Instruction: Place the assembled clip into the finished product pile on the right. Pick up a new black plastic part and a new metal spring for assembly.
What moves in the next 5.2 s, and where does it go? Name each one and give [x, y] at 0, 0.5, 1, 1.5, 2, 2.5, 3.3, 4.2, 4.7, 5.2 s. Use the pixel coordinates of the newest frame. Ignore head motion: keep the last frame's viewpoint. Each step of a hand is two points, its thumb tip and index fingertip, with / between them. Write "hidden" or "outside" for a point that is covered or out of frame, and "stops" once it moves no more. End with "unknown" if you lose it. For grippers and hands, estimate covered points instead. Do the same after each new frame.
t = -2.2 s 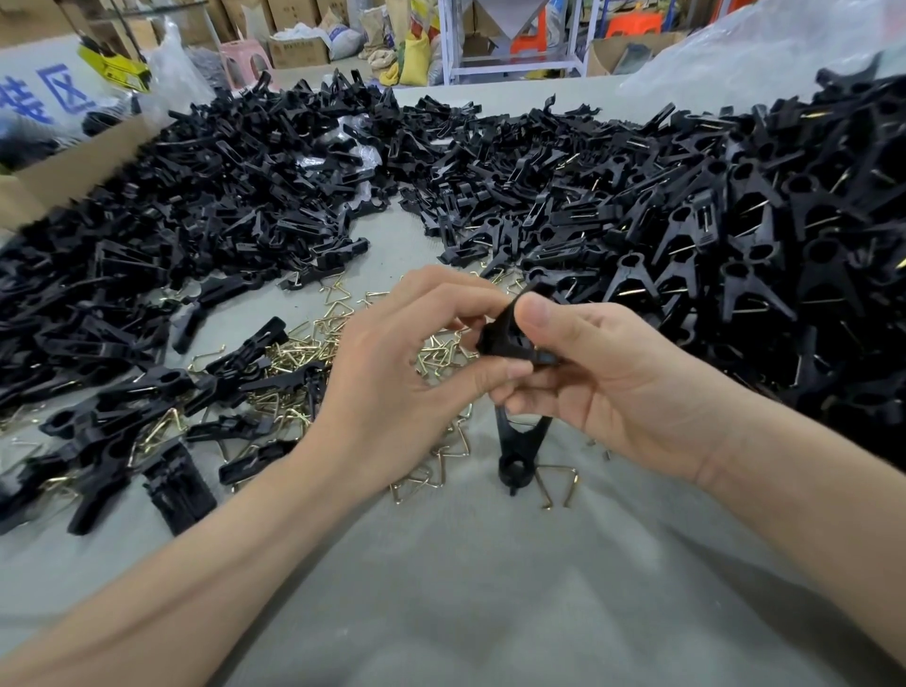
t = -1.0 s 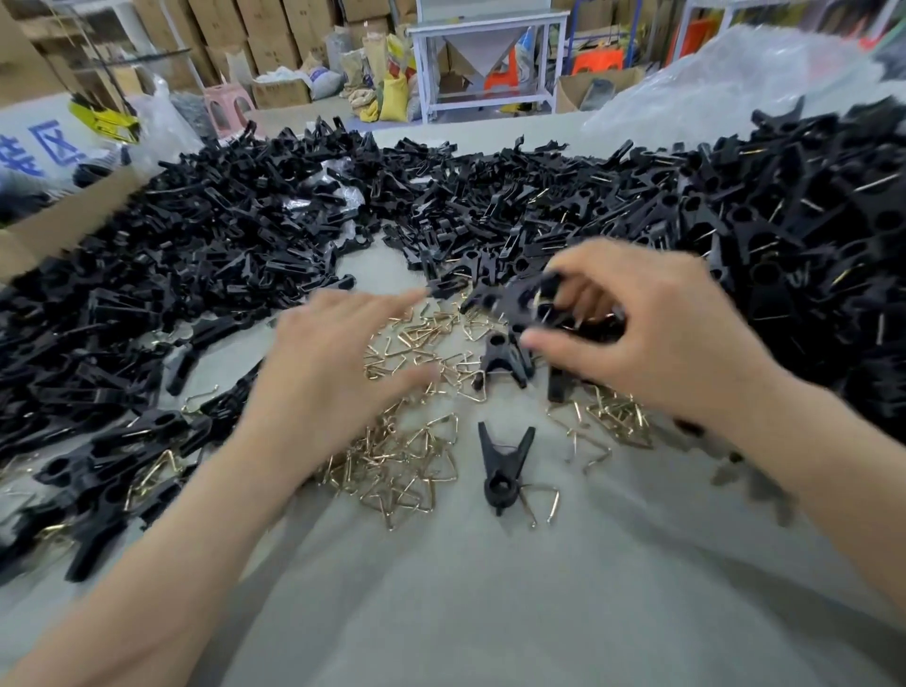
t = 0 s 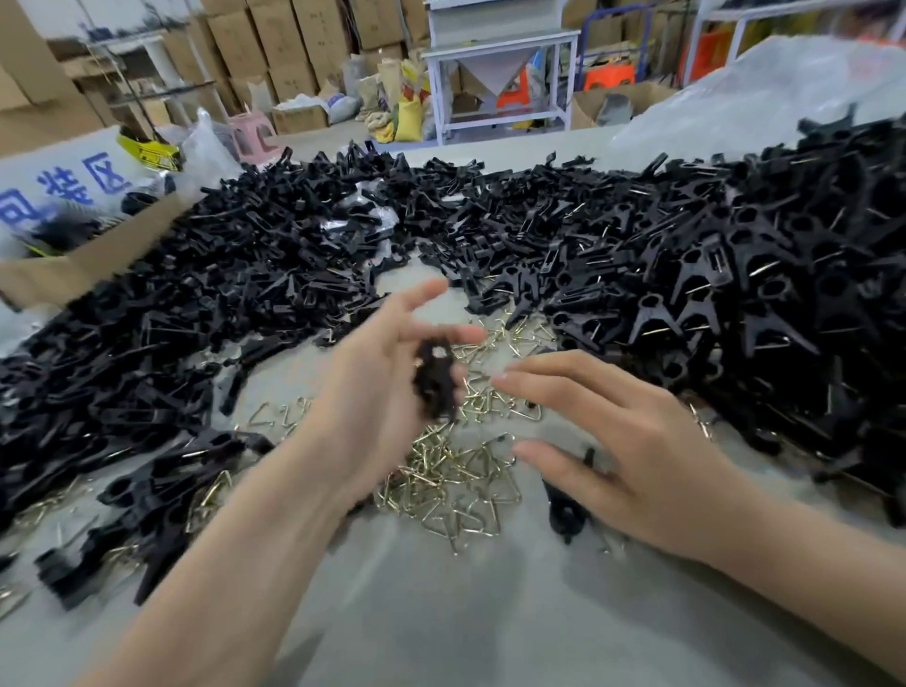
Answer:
black two-piece plastic clip: [435, 378] [536, 381] [525, 370] [534, 376] stops
left hand: [448, 333]/[461, 285] [536, 396]/[541, 319] [516, 361]/[501, 352] [522, 385]/[552, 354] [534, 374]/[534, 363] [559, 393]/[561, 386] [557, 364]/[561, 396] [555, 379]/[559, 387] [556, 386]/[557, 386] [577, 402]/[562, 355]
right hand: [510, 434]/[495, 373] [562, 383]/[566, 378] [572, 385]/[575, 372] [560, 379]/[558, 365] [563, 372]/[556, 343] [560, 383]/[552, 363] [563, 393]/[563, 388] [559, 379]/[558, 367] [561, 378]/[546, 362] [583, 368]/[563, 343]

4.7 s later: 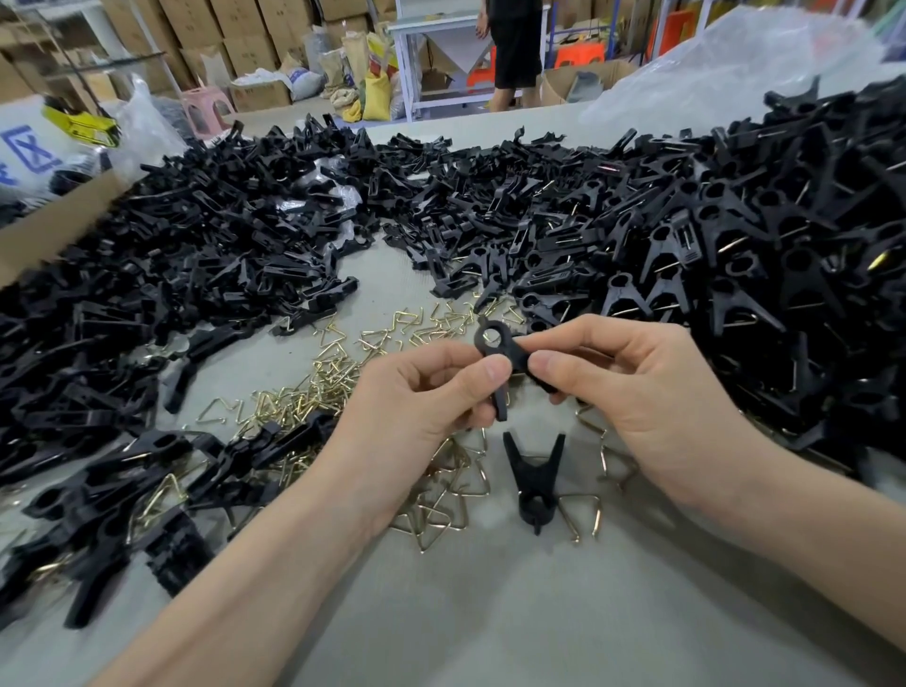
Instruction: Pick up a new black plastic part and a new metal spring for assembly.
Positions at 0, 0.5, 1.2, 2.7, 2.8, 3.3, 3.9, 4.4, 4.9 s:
black two-piece plastic clip: [504, 360] [501, 360] [434, 308] [512, 367] [512, 366] [525, 370] [542, 375] [527, 387] [529, 383]
brass wire spring: hidden hidden hidden [548, 363] [550, 363] [551, 370] [567, 365] [549, 384] [537, 377]
left hand: [518, 374]/[521, 372] [539, 390]/[525, 340] [438, 327]/[432, 284] [523, 395]/[522, 342] [523, 391]/[521, 336] [543, 401]/[536, 349] [558, 407]/[559, 358] [555, 407]/[558, 344] [555, 407]/[555, 347]
right hand: [526, 364]/[509, 347] [546, 353]/[525, 327] [508, 387]/[511, 387] [542, 344]/[556, 337] [556, 340]/[558, 333] [545, 329]/[489, 337] [533, 387]/[493, 401] [549, 348]/[477, 379] [528, 382]/[482, 388]

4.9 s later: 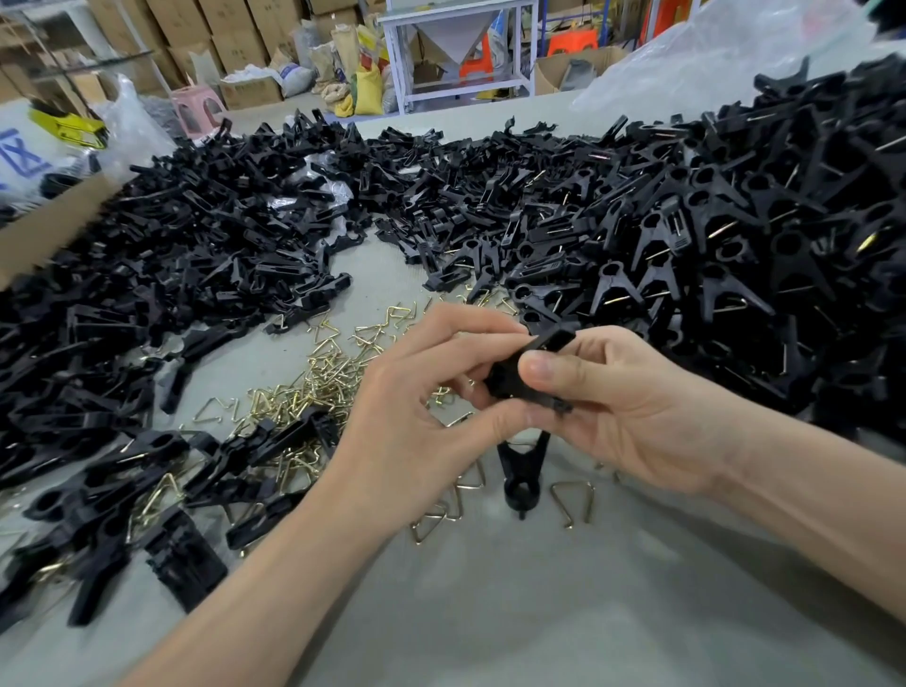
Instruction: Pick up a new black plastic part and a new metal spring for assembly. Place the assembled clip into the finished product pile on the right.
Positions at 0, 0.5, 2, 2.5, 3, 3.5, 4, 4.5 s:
black two-piece plastic clip: [518, 374] [494, 364] hidden hidden hidden hidden hidden hidden
black two-piece plastic clip: hidden hidden hidden [324, 442] [323, 360] [489, 394] [502, 379] [541, 355]
left hand: [545, 397]/[544, 338] [514, 391]/[520, 356] [305, 242]/[354, 243] [324, 428]/[364, 401] [351, 348]/[341, 335] [501, 372]/[510, 340] [467, 332]/[486, 292] [512, 352]/[527, 302]
right hand: [515, 373]/[472, 381] [505, 404]/[505, 340] [470, 456]/[457, 405] [473, 457]/[457, 412] [485, 433]/[449, 370] [493, 386]/[479, 314] [493, 375]/[535, 392] [527, 333]/[546, 349]

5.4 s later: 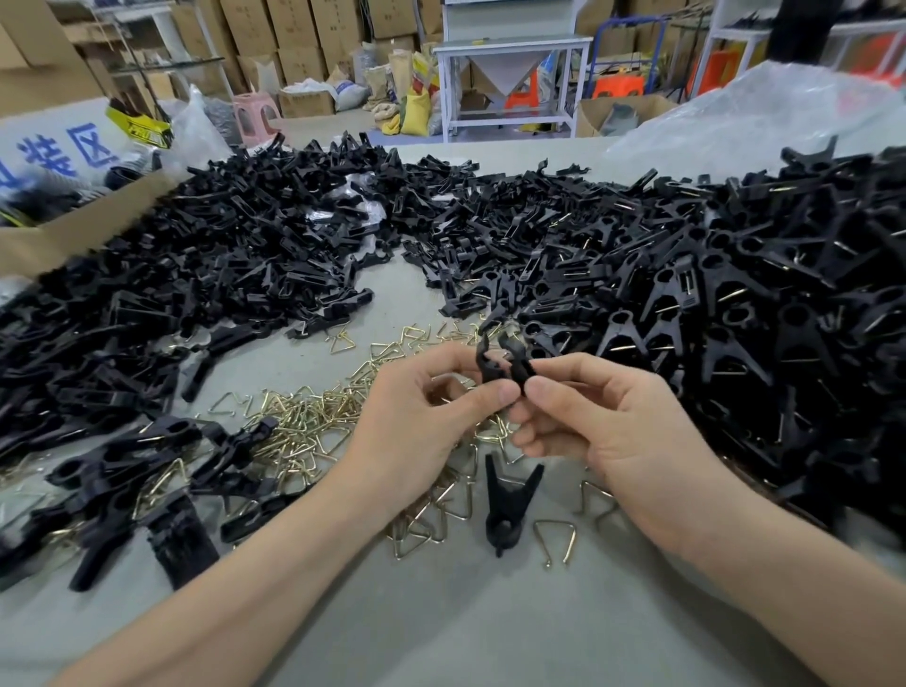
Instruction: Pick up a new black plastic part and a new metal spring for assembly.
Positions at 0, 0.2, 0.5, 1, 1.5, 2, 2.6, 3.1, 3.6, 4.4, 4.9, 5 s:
black two-piece plastic clip: [505, 368] [509, 368] [506, 371] [496, 373] [502, 401] [533, 404] [489, 328] [486, 325] [514, 346] [538, 374] stops
brass wire spring: hidden hidden hidden hidden hidden hidden [484, 405] [516, 391] [567, 347] [566, 355] [561, 365] [557, 368]
left hand: [521, 389]/[521, 366] [526, 388]/[526, 372] [531, 396]/[527, 383] [517, 382]/[508, 392] [547, 396]/[521, 422] [527, 385]/[533, 403] [473, 320]/[541, 324] [466, 316]/[537, 327] [498, 342]/[515, 372] [522, 375]/[544, 385] [531, 369]/[556, 384] [532, 373]/[550, 385]
right hand: [530, 394]/[513, 382] [531, 376]/[522, 365] [524, 385]/[520, 377] [494, 436]/[495, 372] [493, 434]/[496, 383] [509, 407]/[506, 365] [472, 429]/[481, 373] [521, 393]/[516, 373] [566, 355]/[557, 332] [572, 336]/[573, 342] [553, 345]/[558, 355] [549, 347]/[558, 353]

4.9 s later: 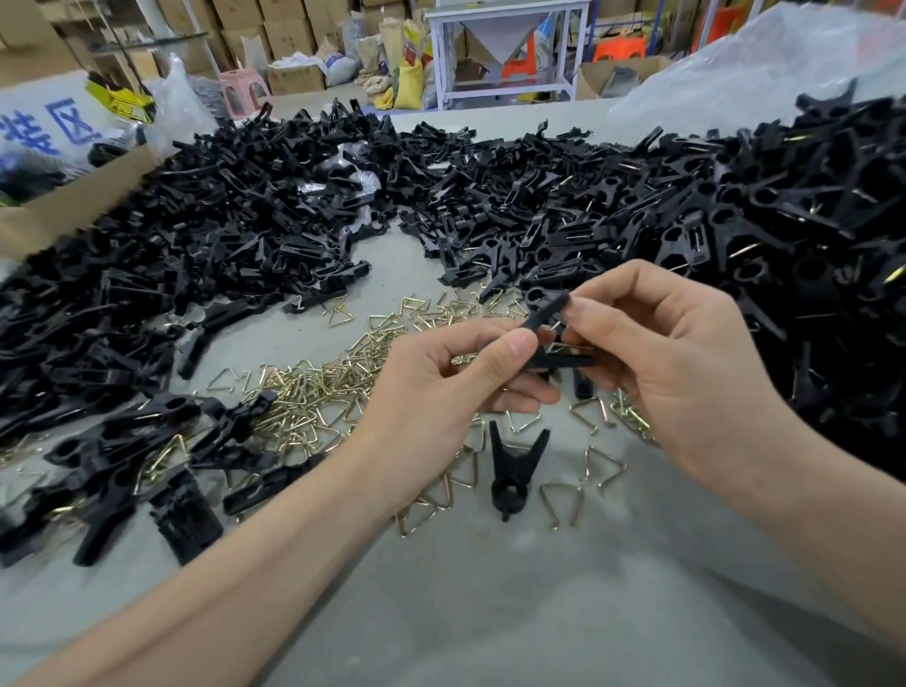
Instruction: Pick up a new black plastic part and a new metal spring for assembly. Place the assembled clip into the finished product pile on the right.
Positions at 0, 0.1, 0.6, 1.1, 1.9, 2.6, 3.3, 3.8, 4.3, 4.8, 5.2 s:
black two-piece plastic clip: [544, 340] [543, 342] [544, 352] [550, 339] [551, 340] [545, 363] [540, 385] [546, 315] hidden hidden hidden
brass wire spring: [563, 326] [560, 329] [558, 340] [563, 341] [579, 339] [566, 358] [558, 335] [552, 320] hidden hidden hidden
left hand: [533, 330]/[559, 345] [533, 334]/[553, 347] [531, 340]/[546, 367] [530, 344]/[547, 367] [572, 380]/[558, 310] [568, 375]/[544, 338] [574, 396]/[564, 334] [539, 357]/[549, 277] [335, 375]/[327, 356] [357, 312]/[362, 301] [321, 293]/[338, 292]
right hand: [556, 305]/[561, 315] [551, 308]/[560, 313] [548, 319]/[576, 304] [582, 307]/[522, 304] [605, 286]/[508, 316] [565, 319]/[496, 380] [551, 351]/[492, 390] [519, 358]/[505, 347] [494, 264]/[538, 106] [375, 408]/[361, 372] [381, 407]/[372, 381]

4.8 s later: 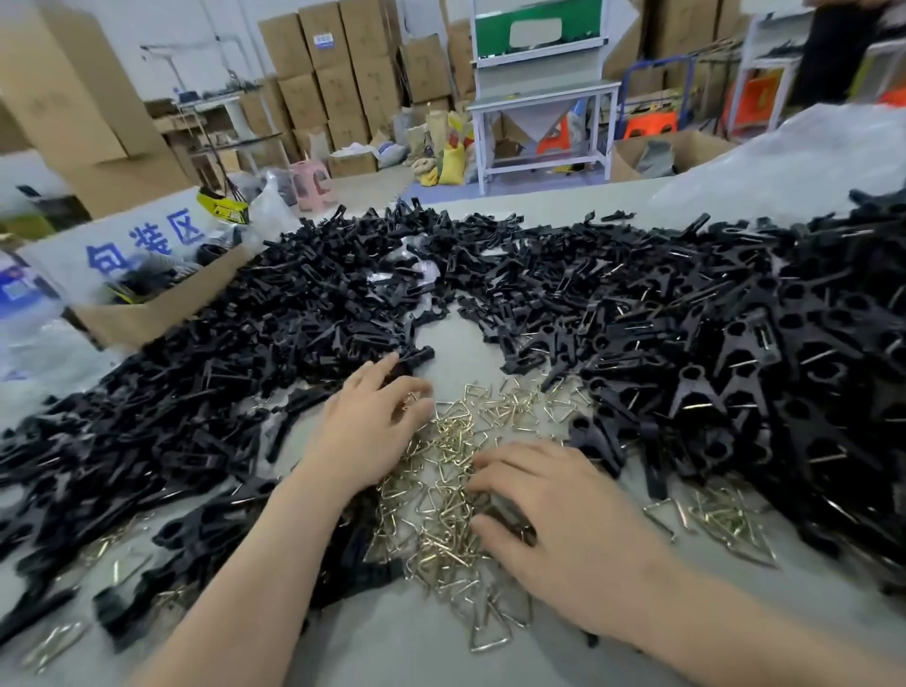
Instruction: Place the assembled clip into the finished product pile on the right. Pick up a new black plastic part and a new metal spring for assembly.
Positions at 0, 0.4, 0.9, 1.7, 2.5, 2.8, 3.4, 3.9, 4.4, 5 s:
black two-piece plastic clip: hidden [381, 387] [346, 379] [474, 376] [514, 385] [526, 395] [552, 390] [548, 393] [559, 375] [557, 384]
brass wire spring: hidden hidden hidden [551, 455] [558, 399] [568, 398] [569, 376] [569, 356] [575, 342] hidden
left hand: [427, 398]/[430, 386] [395, 381]/[411, 381] [381, 343]/[392, 338] [494, 355]/[512, 357] [502, 374]/[531, 396] [517, 379]/[549, 389] [529, 385]/[552, 338] [526, 382]/[538, 352] [542, 385]/[538, 380] [544, 391]/[538, 382]
right hand: [458, 507]/[439, 466] [461, 505]/[449, 474] [466, 498]/[460, 479] [550, 428]/[569, 436] [554, 388]/[551, 379] [568, 385]/[567, 378] [565, 375]/[561, 374] [573, 379]/[576, 382] [576, 365]/[573, 333] [561, 385]/[544, 347]

